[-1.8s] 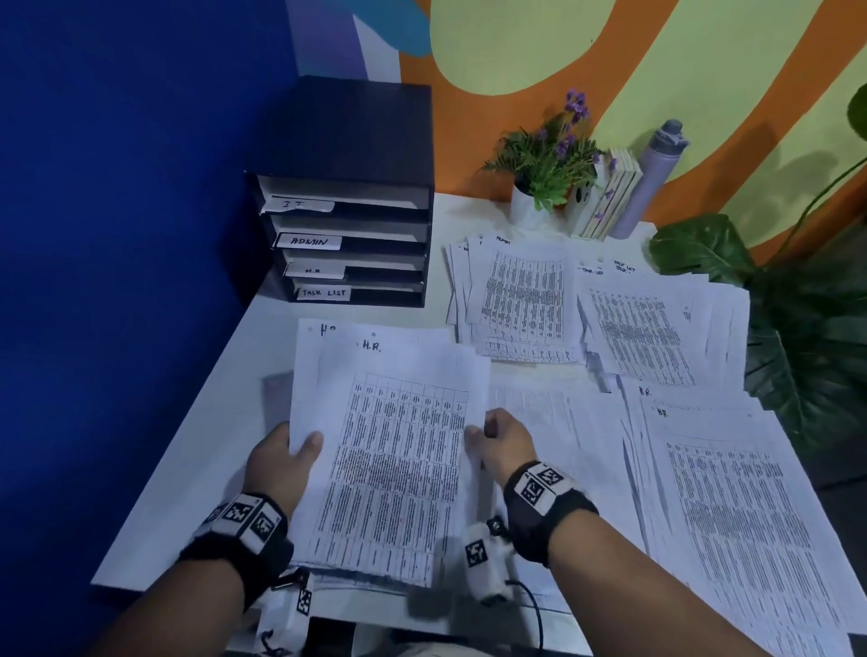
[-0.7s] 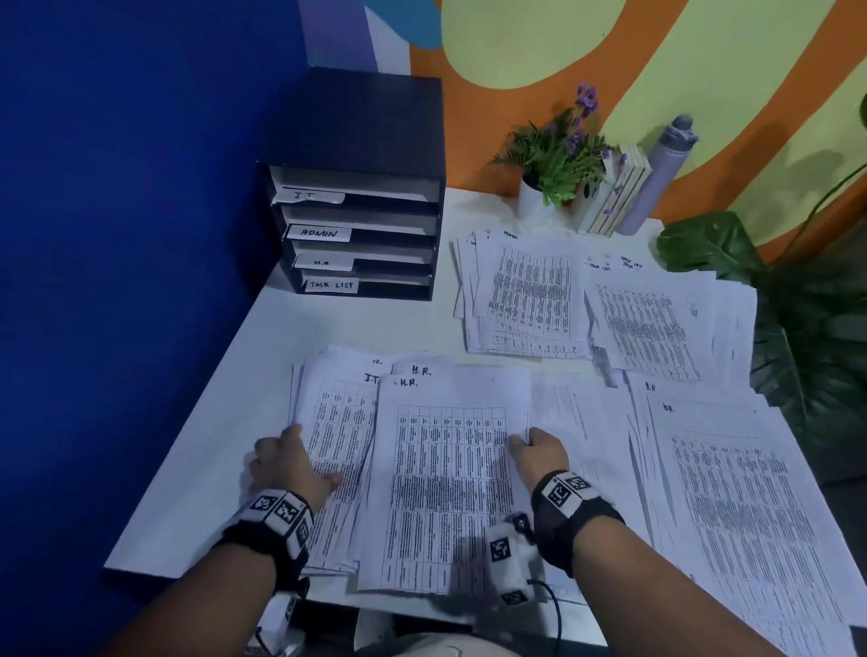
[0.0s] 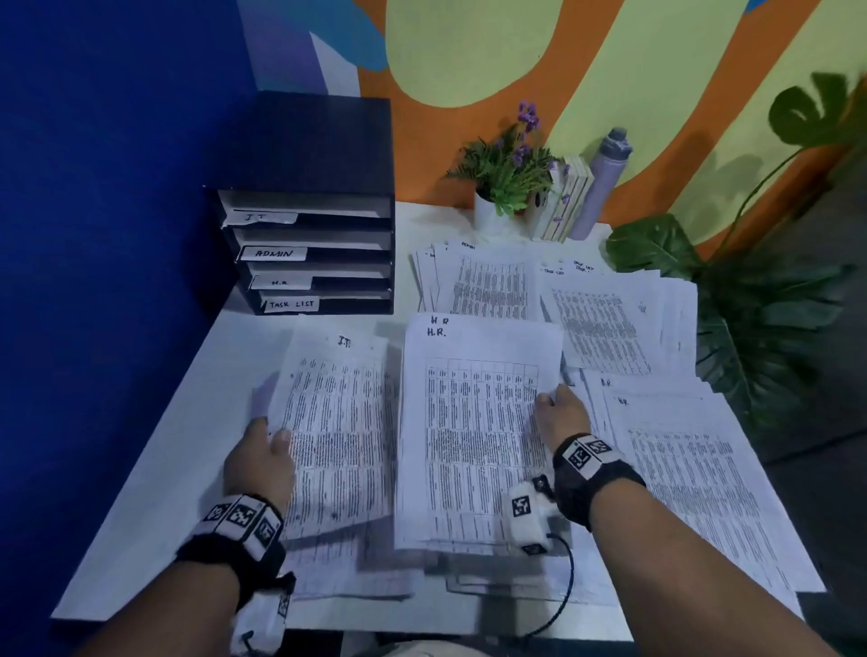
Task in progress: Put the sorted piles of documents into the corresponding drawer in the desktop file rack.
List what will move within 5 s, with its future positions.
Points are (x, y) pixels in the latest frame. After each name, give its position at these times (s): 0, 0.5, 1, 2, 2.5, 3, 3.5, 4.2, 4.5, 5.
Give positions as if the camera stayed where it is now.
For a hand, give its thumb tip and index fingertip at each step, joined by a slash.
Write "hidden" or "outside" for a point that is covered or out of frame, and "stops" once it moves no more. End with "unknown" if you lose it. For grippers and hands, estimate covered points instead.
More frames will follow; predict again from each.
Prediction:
printed sheets marked H.R.: (480, 433) (659, 453) (710, 475) stops
printed sheets marked I.T.: (336, 436) (392, 431) (445, 432) (389, 512) (392, 492) (402, 512) (506, 469) (558, 418) stops
printed sheets marked Admin: hidden hidden hidden hidden (284, 437) (285, 471) (330, 451) (388, 458) (394, 453) (404, 462)
left hand: (282, 429)/(269, 422) (334, 424)/(320, 420) (390, 427)/(379, 419) (260, 474)/(250, 469) (293, 470)/(283, 456) (266, 472)/(255, 461) (261, 440)/(252, 437) (293, 432)/(285, 431) (286, 420)/(292, 423) (315, 421)/(313, 421)
right hand: (548, 397)/(550, 408) (730, 430)/(723, 419) (625, 399)/(621, 385) (440, 455)/(457, 452) (455, 442)/(467, 426) (451, 457)/(456, 439) (541, 417)/(564, 371) (462, 398)/(462, 393) (467, 401)/(470, 400) (472, 413)/(472, 396)

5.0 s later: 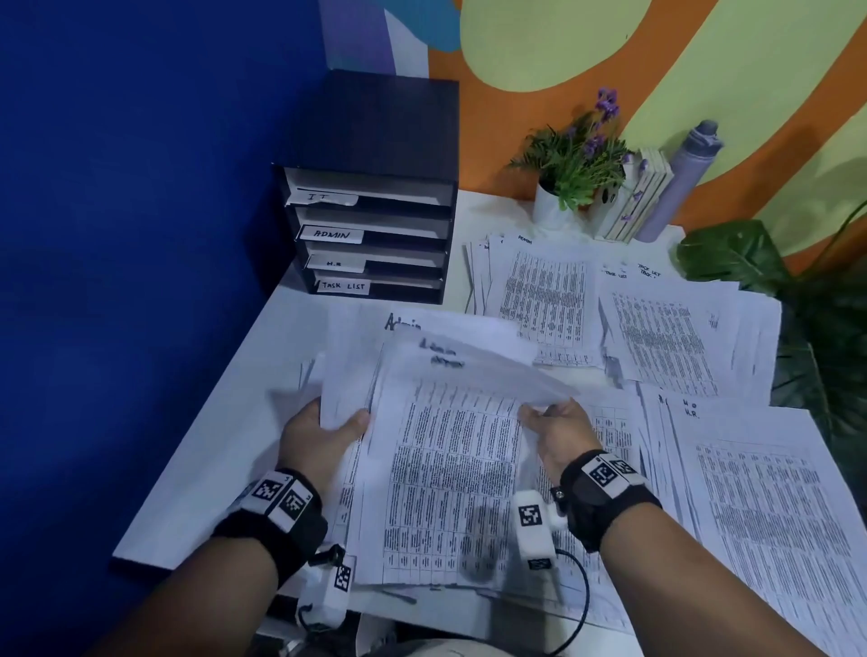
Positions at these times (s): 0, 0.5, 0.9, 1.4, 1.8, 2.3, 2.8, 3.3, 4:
printed sheets marked Admin: (444, 458) (444, 447) (456, 435) (440, 392) (508, 317) (462, 372) (475, 352) (566, 305) (561, 290)
printed sheet marked HR: hidden hidden hidden (436, 411) (436, 411) (436, 411) (436, 411) (436, 411) (400, 439)
left hand: (360, 406)/(358, 406) (347, 378)/(351, 380) (361, 364)/(374, 377) (382, 374)/(380, 364) (380, 365)/(372, 348) (385, 370)/(385, 353) (389, 373)/(393, 365) (361, 434)/(340, 394) (371, 481)/(315, 431)
right hand: (518, 416)/(519, 399) (523, 413)/(533, 397) (523, 399)/(530, 370) (504, 362)/(522, 329) (560, 349)/(567, 345) (527, 377)/(518, 371) (529, 381)/(524, 369) (611, 333)/(614, 322) (439, 436)/(456, 437)

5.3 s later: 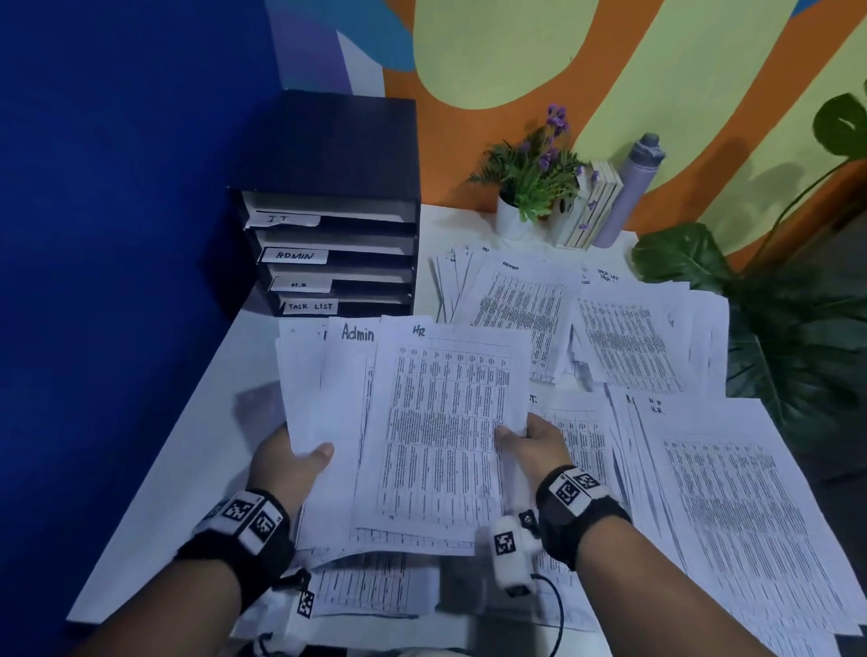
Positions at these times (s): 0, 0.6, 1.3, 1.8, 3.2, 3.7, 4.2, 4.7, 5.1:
printed sheet marked HR: (444, 431) (437, 416) (695, 473) (726, 479) stops
printed sheets marked Admin: (336, 427) (331, 390) (516, 412) (563, 429) (554, 441) (519, 403) (540, 302) (515, 304) (515, 304)
printed sheets marked Admin: hidden hidden (407, 457) (407, 457) (407, 457) (407, 457) (407, 457) (407, 457) (410, 489)
left hand: (327, 443)/(322, 425) (330, 418)/(314, 407) (454, 412)/(446, 404) (495, 407)/(491, 397) (471, 392)/(471, 392) (473, 400)/(470, 373) (397, 454)/(368, 418) (362, 495)/(300, 448) (375, 500)/(332, 447)
right hand: (498, 428)/(497, 425) (489, 453)/(506, 408) (764, 495)/(759, 480) (634, 427)/(652, 430) (616, 439)/(630, 426) (577, 411)/(582, 389) (580, 342)/(592, 331) (502, 373)/(496, 360) (440, 478)/(438, 467)

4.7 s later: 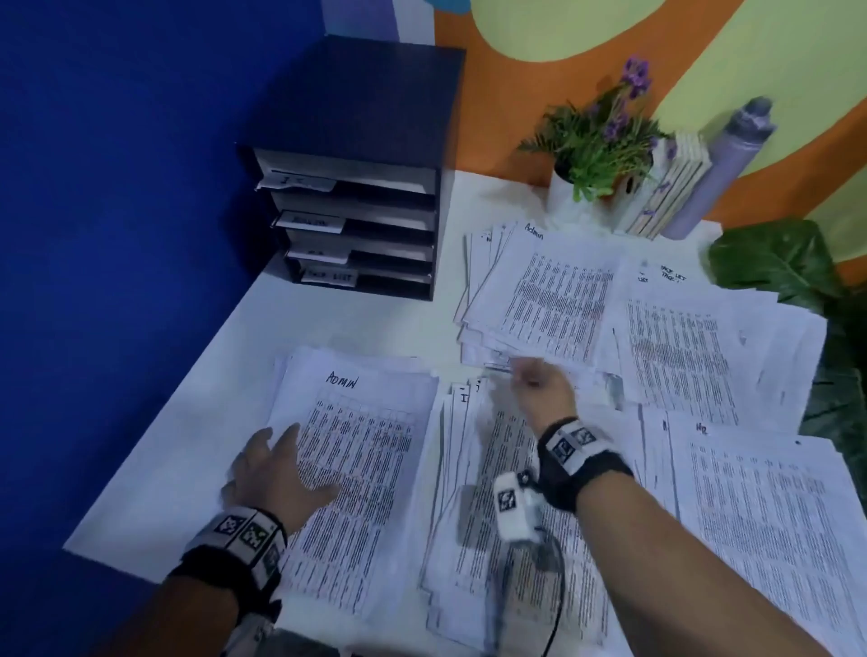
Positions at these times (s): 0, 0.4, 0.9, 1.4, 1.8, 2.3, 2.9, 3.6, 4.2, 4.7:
printed sheets marked Admin: (349, 477) (356, 508) (374, 500) (351, 486) (387, 484) (366, 504) (364, 490) (388, 481) (395, 444) (398, 467)
printed sheets marked H.R.: hidden hidden hidden hidden (285, 380) (290, 386) (293, 390) (296, 401) (310, 372) (292, 374)
left hand: (344, 483)/(291, 424) (355, 491)/(324, 428) (312, 497)/(272, 432) (305, 454)/(297, 438) (286, 435)/(282, 430) (295, 452)/(296, 406) (301, 433)/(286, 446) (278, 413)/(262, 387) (319, 402)/(313, 429) (319, 393)/(332, 390)
right hand: (514, 376)/(511, 360) (425, 481)/(425, 469) (468, 472)/(474, 467) (441, 450)/(454, 449) (485, 446)/(493, 450) (467, 464)/(470, 456) (464, 460)/(465, 442) (476, 456)/(483, 436) (482, 419)/(481, 422) (482, 441)/(476, 408)

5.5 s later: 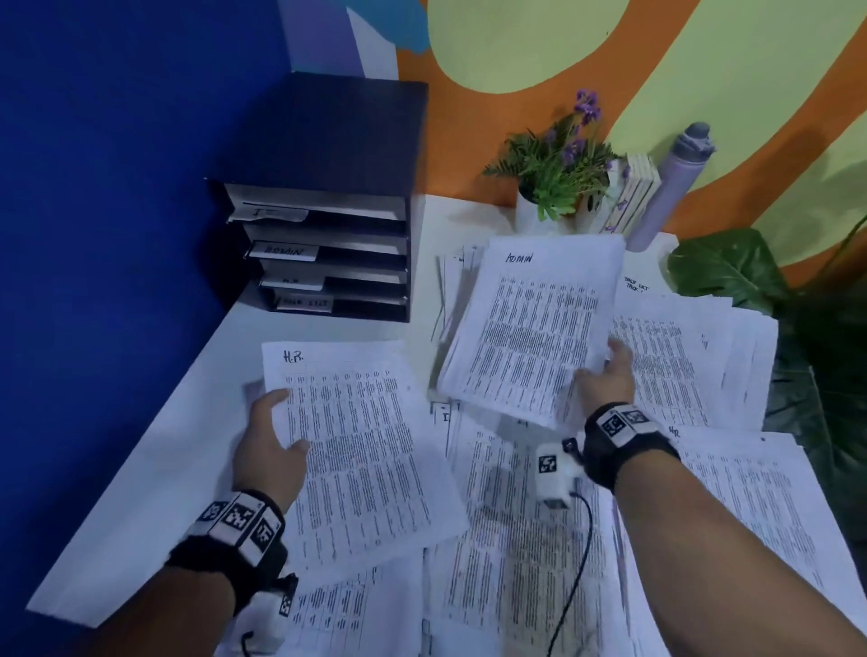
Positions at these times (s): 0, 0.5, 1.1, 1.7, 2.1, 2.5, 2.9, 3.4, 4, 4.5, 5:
printed sheets marked H.R.: (359, 454) (358, 461) (438, 485) (489, 467) (708, 518) (741, 544) (741, 544) (741, 544) (741, 544) (741, 544) hidden
printed sheet marked H.R.: hidden hidden hidden (333, 544) (333, 544) (333, 544) (324, 549) (371, 483) (375, 496) (469, 442) (739, 502)
printed sheets marked I.T.: hidden hidden hidden hidden hidden hidden hidden (299, 456) (307, 464) (353, 442) (469, 447)
left hand: (302, 439)/(289, 393) (307, 447)/(272, 396) (303, 438)/(297, 393) (405, 441)/(379, 383) (400, 468)/(384, 421) (352, 501)/(312, 449) (323, 541)/(306, 474) (302, 495)/(289, 469) (323, 507)/(316, 495) (299, 468)/(306, 437) (410, 462)/(406, 443)
right hand: (589, 375)/(607, 341) (530, 342)/(543, 314) (534, 457)/(540, 468) (589, 471)/(606, 424) (816, 538)/(829, 498) (589, 474)/(573, 455) (401, 498)/(422, 493) (455, 485)/(464, 473) (451, 492)/(460, 468) (545, 461)/(541, 449) (834, 555)/(840, 519)

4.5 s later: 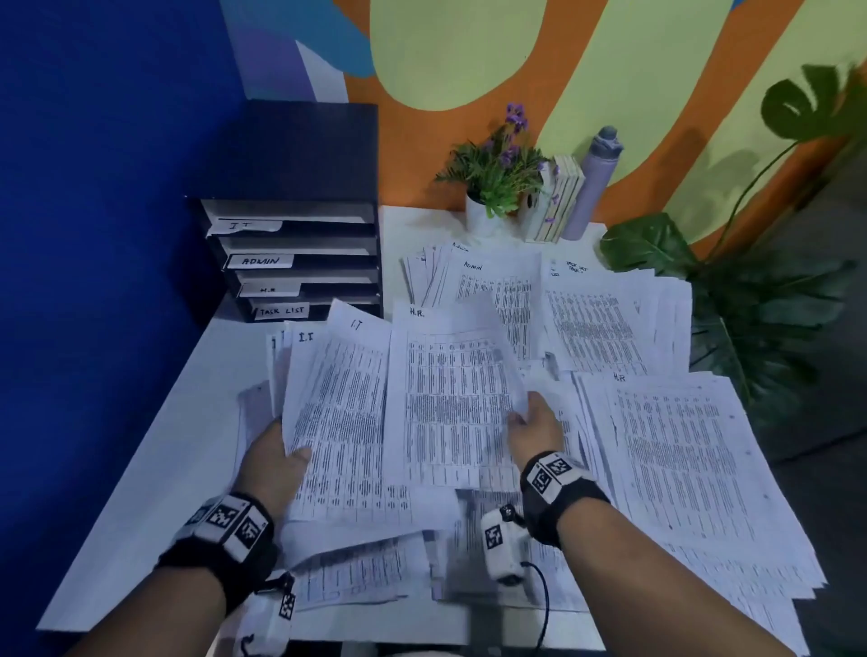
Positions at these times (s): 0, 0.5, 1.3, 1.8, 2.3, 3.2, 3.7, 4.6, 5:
printed sheet marked H.R.: (454, 400) (673, 421) (692, 448) stops
printed sheets marked I.T.: (349, 420) (456, 408) (447, 463) (406, 479) (423, 479) (425, 480) (424, 480) (496, 460) (515, 426)
printed sheets marked Task List: hidden hidden (348, 418) (313, 433) (323, 443) (316, 434) (317, 442) (306, 424) (366, 473)
left hand: (303, 448)/(305, 421) (404, 427)/(398, 413) (374, 455)/(368, 456) (345, 491)/(297, 424) (335, 470)/(330, 442) (344, 454)/(317, 484) (331, 460)/(309, 454) (229, 421)/(225, 412) (270, 453)/(269, 437)
right hand: (519, 413)/(514, 404) (748, 449)/(749, 423) (518, 457)/(509, 439) (471, 455)/(468, 451) (495, 468)/(494, 459) (488, 455)/(488, 444) (490, 452)/(491, 442) (501, 417)/(518, 376) (435, 433)/(443, 436)

